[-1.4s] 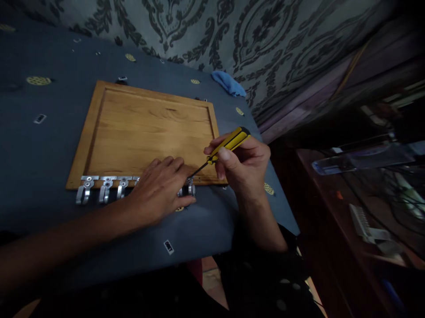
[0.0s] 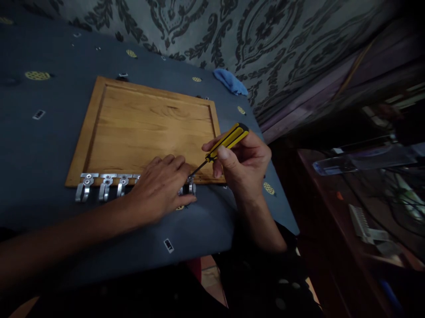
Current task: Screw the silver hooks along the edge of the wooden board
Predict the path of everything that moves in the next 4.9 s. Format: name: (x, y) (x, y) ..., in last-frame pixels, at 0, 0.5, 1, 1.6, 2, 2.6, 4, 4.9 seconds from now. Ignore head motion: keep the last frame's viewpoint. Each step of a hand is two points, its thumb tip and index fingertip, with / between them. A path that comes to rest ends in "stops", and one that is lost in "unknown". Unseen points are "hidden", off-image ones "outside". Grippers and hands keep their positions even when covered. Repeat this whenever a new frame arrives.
right hand: (216, 147)/(218, 149) (207, 151)/(213, 147) (212, 146)/(222, 147) (210, 146)/(219, 144) (210, 150)/(220, 152) (201, 150)/(216, 148) (208, 154)/(208, 141) (207, 155)/(209, 150)

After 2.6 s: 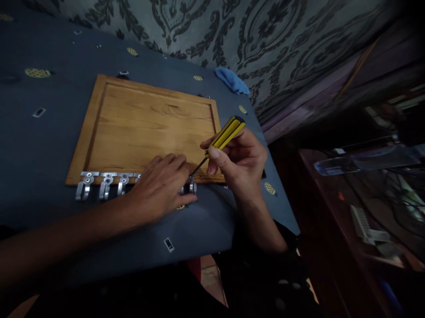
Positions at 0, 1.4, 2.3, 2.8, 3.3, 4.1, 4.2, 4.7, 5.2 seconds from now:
yellow and black screwdriver: (217, 146) (219, 148) (219, 149) (219, 150) (228, 147) (218, 148) (218, 147) (219, 150) (221, 152)
right hand: (202, 149)/(218, 147) (209, 153)/(210, 140) (209, 154)/(210, 149) (209, 156)/(205, 149) (216, 146)/(218, 148) (211, 151)/(208, 137) (213, 149)/(206, 135) (214, 153)/(210, 139) (212, 155)/(217, 146)

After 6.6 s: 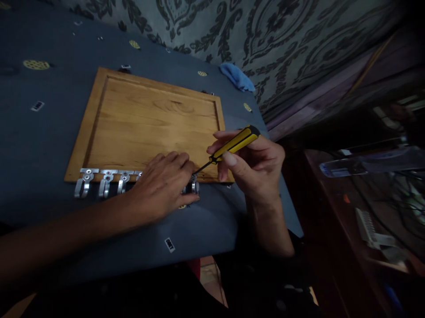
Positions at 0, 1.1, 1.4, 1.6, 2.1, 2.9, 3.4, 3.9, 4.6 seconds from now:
yellow and black screwdriver: (225, 150) (227, 152) (226, 152) (227, 156) (225, 154) (228, 149) (229, 155) (227, 154) (227, 136)
right hand: (221, 154)/(217, 139) (214, 157)/(220, 151) (216, 157)/(214, 145) (208, 161)/(219, 156) (217, 159)/(215, 156) (221, 148)/(220, 146) (216, 160)/(221, 151) (213, 159)/(221, 160) (233, 120)/(227, 128)

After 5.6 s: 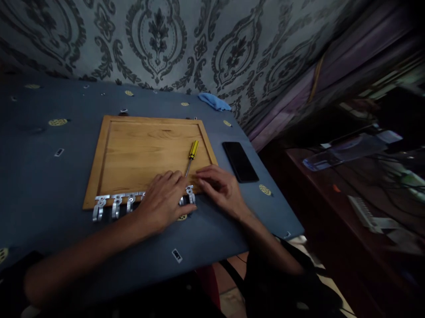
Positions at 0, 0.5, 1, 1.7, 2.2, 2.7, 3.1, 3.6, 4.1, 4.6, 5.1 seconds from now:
yellow and black screwdriver: (191, 156) (191, 156) (191, 156) (193, 155) (186, 153) (211, 120) (212, 148) (208, 157) (207, 160) (207, 163) (204, 164)
left hand: (192, 205)/(185, 189) (193, 205)/(186, 190) (193, 204)/(185, 191) (195, 147)/(191, 144) (197, 147)/(194, 145) (224, 109)/(233, 94) (227, 140)/(227, 135) (215, 147)/(221, 147) (212, 150)/(218, 149) (218, 153)/(218, 153) (214, 154)/(219, 140)
right hand: (198, 180)/(194, 178) (197, 199)/(188, 193) (197, 201)/(187, 198) stops

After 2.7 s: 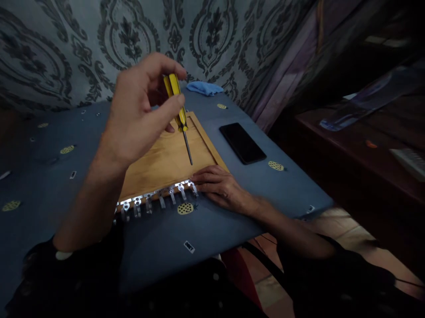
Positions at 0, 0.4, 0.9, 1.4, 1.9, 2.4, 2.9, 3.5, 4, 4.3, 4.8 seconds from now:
yellow and black screwdriver: (181, 113) (192, 139) (194, 148) (194, 152) (195, 154) (192, 156) (193, 150) (196, 143) hidden hidden hidden
left hand: (187, 99)/(192, 82) (203, 128)/(203, 123) (197, 137)/(203, 135) (195, 141)/(202, 138) (201, 142)/(203, 142) (199, 144)/(200, 129) (200, 144)/(200, 141) (196, 144)/(197, 141) (191, 142)/(196, 145) stops
right hand: (200, 190)/(190, 190) (201, 191)/(190, 191) (201, 191)/(192, 192) (201, 190)/(192, 191) (201, 190)/(192, 191) (200, 190)/(191, 191) (201, 190)/(190, 191) (203, 192)/(192, 192) (197, 203)/(191, 191) stops

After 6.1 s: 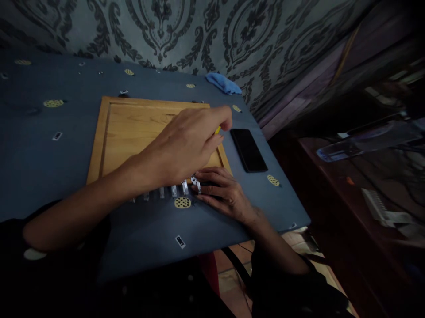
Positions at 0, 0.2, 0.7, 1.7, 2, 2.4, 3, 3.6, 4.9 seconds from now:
yellow and black screwdriver: (216, 133) hidden hidden hidden hidden hidden hidden hidden (212, 147)
left hand: (217, 134)/(230, 136) (233, 124)/(239, 139) (252, 108)/(231, 140) (267, 109)/(250, 140) (300, 99)/(252, 144) (287, 78)/(252, 130) (287, 88)/(249, 136) (287, 109)/(254, 140) (281, 47)/(247, 106)

